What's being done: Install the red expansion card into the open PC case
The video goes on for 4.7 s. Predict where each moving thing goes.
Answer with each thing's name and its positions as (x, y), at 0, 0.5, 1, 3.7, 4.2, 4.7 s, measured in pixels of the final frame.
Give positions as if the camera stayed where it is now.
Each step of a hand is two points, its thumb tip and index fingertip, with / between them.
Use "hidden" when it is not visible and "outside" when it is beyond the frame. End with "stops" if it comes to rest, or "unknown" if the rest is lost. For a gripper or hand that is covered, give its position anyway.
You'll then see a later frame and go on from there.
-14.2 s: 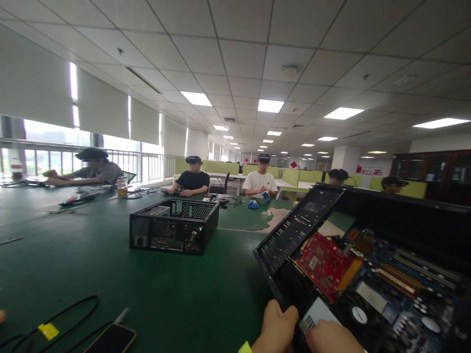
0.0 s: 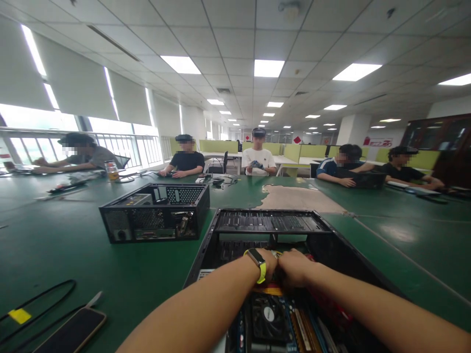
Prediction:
open black PC case with motherboard and red card: (283, 289) (283, 289) (340, 273) hidden hidden hidden
left hand: (270, 290)/(272, 272) (232, 265)/(237, 235) (250, 261)/(247, 242) unknown
right hand: (287, 285)/(282, 274) (287, 285)/(281, 276) outside/(264, 296) unknown

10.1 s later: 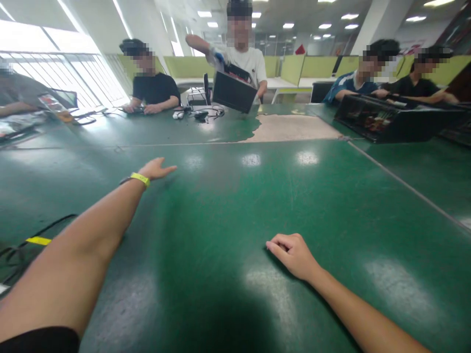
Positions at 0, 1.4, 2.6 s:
left hand: (179, 167)/(164, 159) (131, 149)/(101, 158) (239, 130)/(223, 112)

